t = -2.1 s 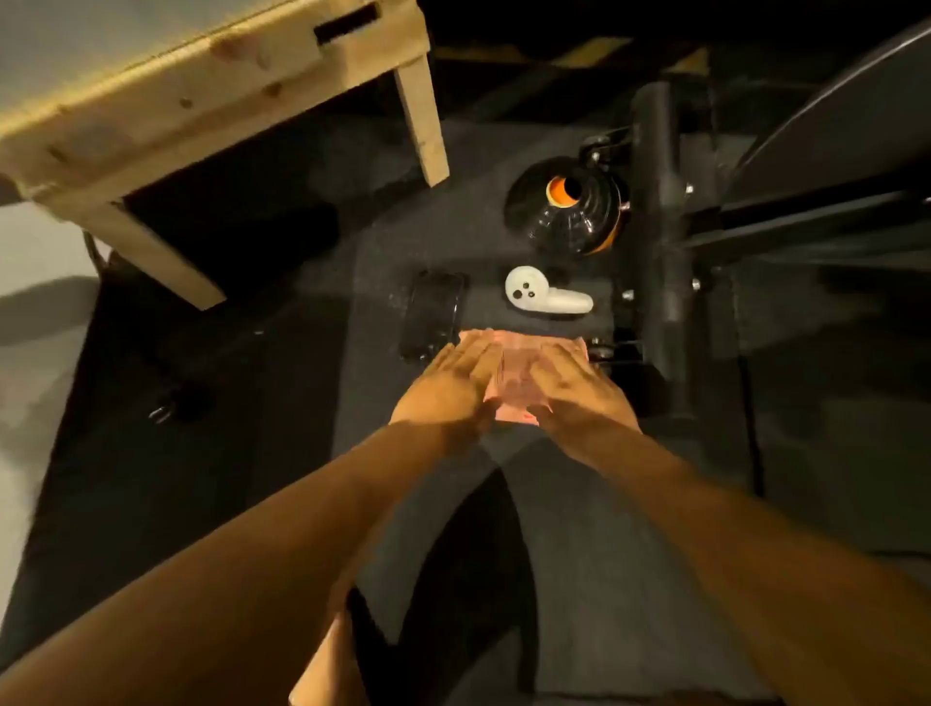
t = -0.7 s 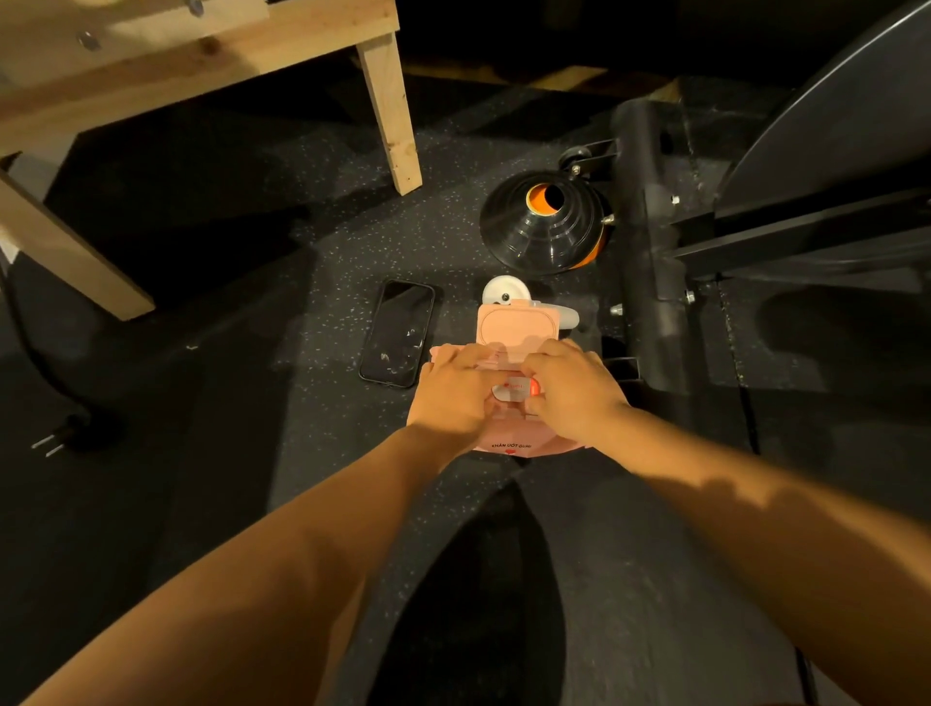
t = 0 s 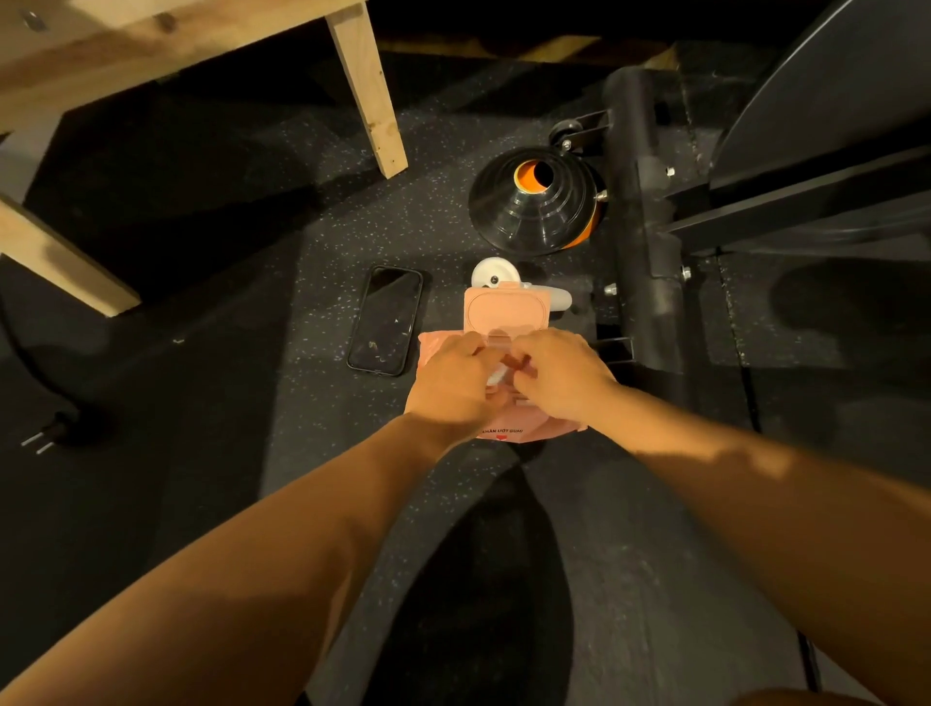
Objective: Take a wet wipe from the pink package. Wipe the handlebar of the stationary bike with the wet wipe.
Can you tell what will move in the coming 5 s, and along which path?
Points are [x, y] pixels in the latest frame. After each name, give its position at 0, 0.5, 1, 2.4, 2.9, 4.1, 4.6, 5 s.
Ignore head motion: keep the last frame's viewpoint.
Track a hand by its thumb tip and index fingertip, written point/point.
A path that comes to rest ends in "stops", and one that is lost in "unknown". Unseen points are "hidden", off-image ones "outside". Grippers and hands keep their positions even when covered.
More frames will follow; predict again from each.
white wet wipe: [498, 376] [471, 367] [479, 367] hidden hidden hidden hidden hidden
left hand: [510, 379]/[506, 349] [466, 365]/[477, 356] [488, 366]/[508, 357] unknown

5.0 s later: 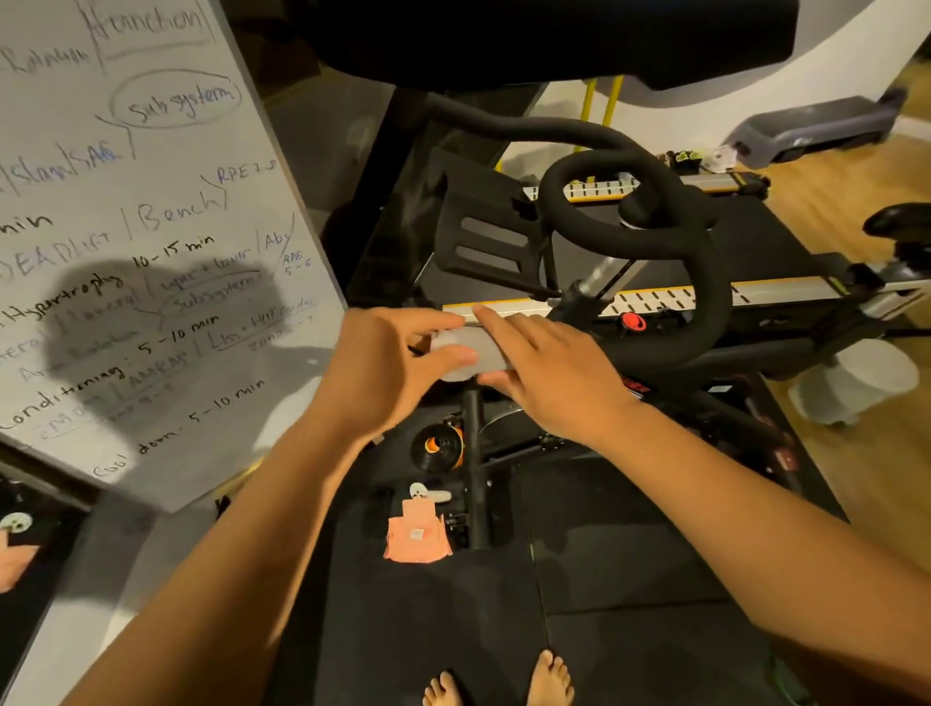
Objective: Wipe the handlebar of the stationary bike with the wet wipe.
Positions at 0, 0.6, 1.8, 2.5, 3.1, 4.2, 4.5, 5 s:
white wet wipe: [468, 352] [519, 378] [519, 353] [566, 361] [624, 346] [676, 328] [628, 332] [703, 253]
left hand: [463, 344]/[458, 315] [500, 333]/[486, 311] [431, 332]/[465, 318] [486, 297]/[515, 322] [510, 303]/[514, 323] [618, 360]/[595, 358] [618, 359]/[587, 356] [693, 276]/[676, 315]
right hand: [479, 372]/[484, 308] [518, 358]/[506, 333] [521, 328]/[535, 359] [577, 351]/[552, 348] [624, 347]/[615, 350] [667, 327]/[710, 321] [624, 327]/[647, 336] [718, 245]/[715, 245]

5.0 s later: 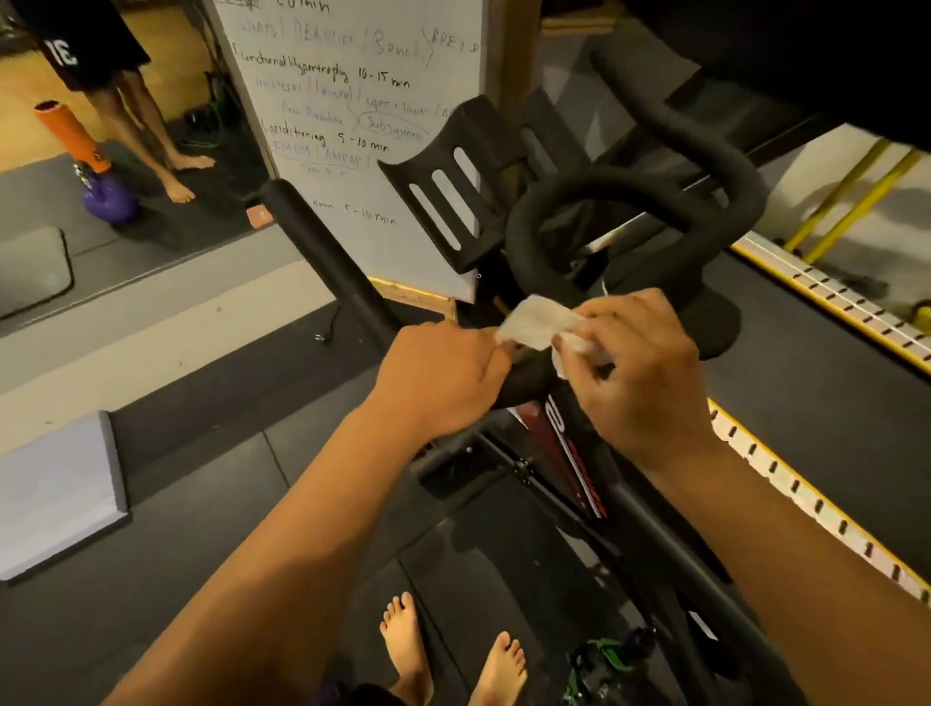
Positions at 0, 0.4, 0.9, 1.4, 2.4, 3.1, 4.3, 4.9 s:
white wet wipe: [544, 325] [651, 251] [697, 225] [625, 283] [610, 146] [596, 182] [728, 215] [750, 168]
left hand: [515, 336]/[488, 364] [559, 400]/[525, 368] [602, 382]/[556, 371] [541, 263]/[544, 270] [485, 248]/[506, 241] [468, 179]/[492, 179] [704, 178]/[705, 152] [744, 170]/[729, 171]
right hand: [569, 333]/[578, 336] [682, 224]/[683, 237] [720, 204]/[728, 231] [627, 269]/[622, 282] [614, 128]/[622, 135] [601, 149]/[613, 154] [713, 208]/[699, 220] [753, 160]/[753, 157]

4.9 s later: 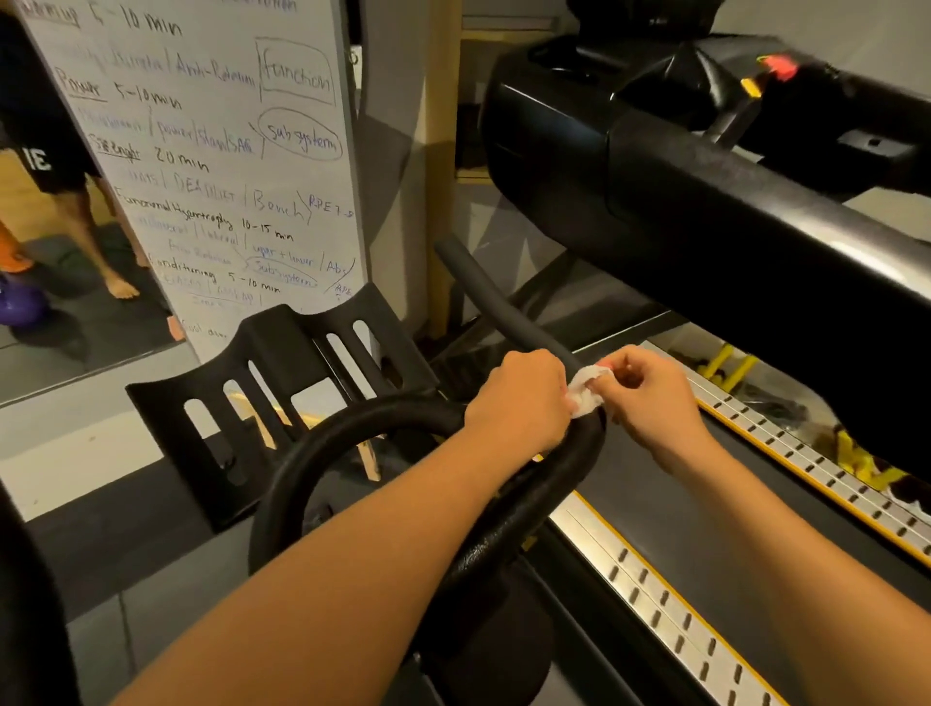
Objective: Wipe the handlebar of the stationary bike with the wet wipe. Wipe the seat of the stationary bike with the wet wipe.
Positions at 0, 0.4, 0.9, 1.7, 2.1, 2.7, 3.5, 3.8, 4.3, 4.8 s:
white wet wipe: [585, 390] [526, 325] [436, 257] [509, 295] [617, 426] [469, 395] [214, 498] [204, 427] [200, 457] [205, 355]
left hand: [575, 397]/[560, 395] [498, 339]/[497, 334] [425, 273]/[417, 261] [498, 345]/[510, 320] [558, 413]/[560, 429] [457, 385]/[458, 372] [115, 415]/[202, 413] [131, 415]/[205, 409] [140, 387]/[206, 391] [191, 443]/[175, 391]
right hand: [592, 375]/[590, 374] [522, 307]/[525, 312] [455, 265]/[445, 259] [511, 299]/[502, 292] [622, 421]/[606, 419] [475, 387]/[458, 351] [214, 489]/[219, 488] [203, 424]/[219, 421] [212, 458]/[216, 453] [240, 333]/[246, 344]

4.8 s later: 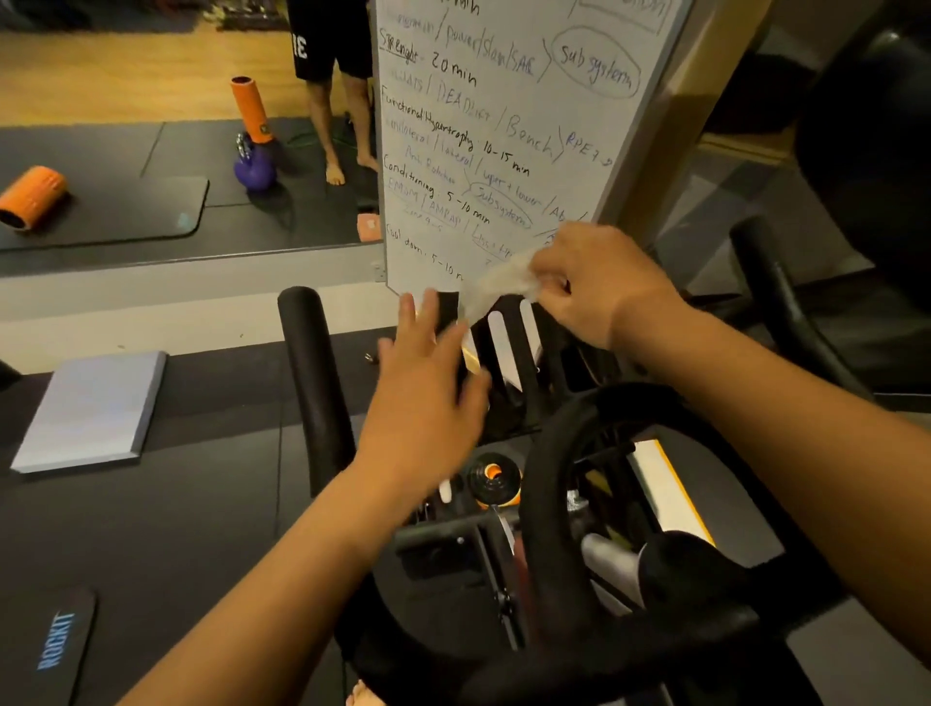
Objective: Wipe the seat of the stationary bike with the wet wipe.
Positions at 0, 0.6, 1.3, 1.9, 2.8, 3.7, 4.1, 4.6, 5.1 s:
white wet wipe: [502, 284] [606, 282] [606, 340] [600, 270] [618, 322] [619, 365] [549, 305] [459, 330] [447, 368]
left hand: [479, 366]/[473, 311] [495, 424]/[512, 368] [486, 395]/[507, 342] [574, 369]/[584, 305] [571, 367]/[581, 307] [490, 307]/[506, 297] [486, 416]/[488, 334] [458, 395]/[447, 320] [409, 419]/[421, 355]
right hand: [543, 273]/[539, 284] [614, 275]/[604, 265] [617, 372]/[610, 370] [596, 302]/[581, 275] [639, 320]/[628, 318] [632, 394]/[624, 397] [549, 305]/[548, 290] [461, 361]/[456, 343] [449, 388]/[438, 376]

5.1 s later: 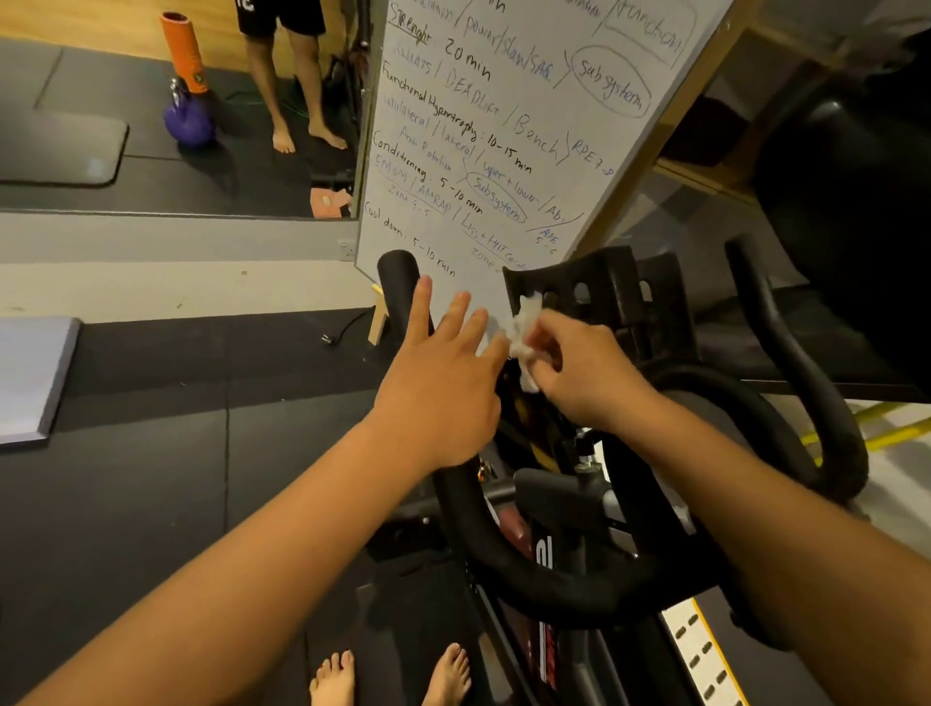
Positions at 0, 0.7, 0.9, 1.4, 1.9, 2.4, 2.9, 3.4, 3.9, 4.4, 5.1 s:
white wet wipe: [525, 338] [611, 374] [644, 433] [759, 515] [802, 607] [761, 631] [818, 598] [778, 592] [627, 573] [678, 574] [679, 564]
left hand: [503, 381]/[502, 325] [504, 420]/[504, 407] [525, 427]/[526, 402] [716, 599]/[698, 495] [680, 611]/[695, 505] [678, 603]/[690, 509] [686, 608]/[691, 508] [690, 582]/[692, 526] [591, 661]/[651, 617] [653, 566]/[659, 553] [664, 527]/[686, 505]
right hand: [526, 357]/[517, 345] [630, 408]/[618, 391] [655, 474]/[647, 466] [787, 590]/[753, 566] [806, 632]/[819, 638] [776, 652]/[768, 632] [814, 628]/[818, 627] [763, 612]/[750, 606] [632, 568]/[623, 554] [679, 584]/[696, 582] [707, 583]/[741, 591]

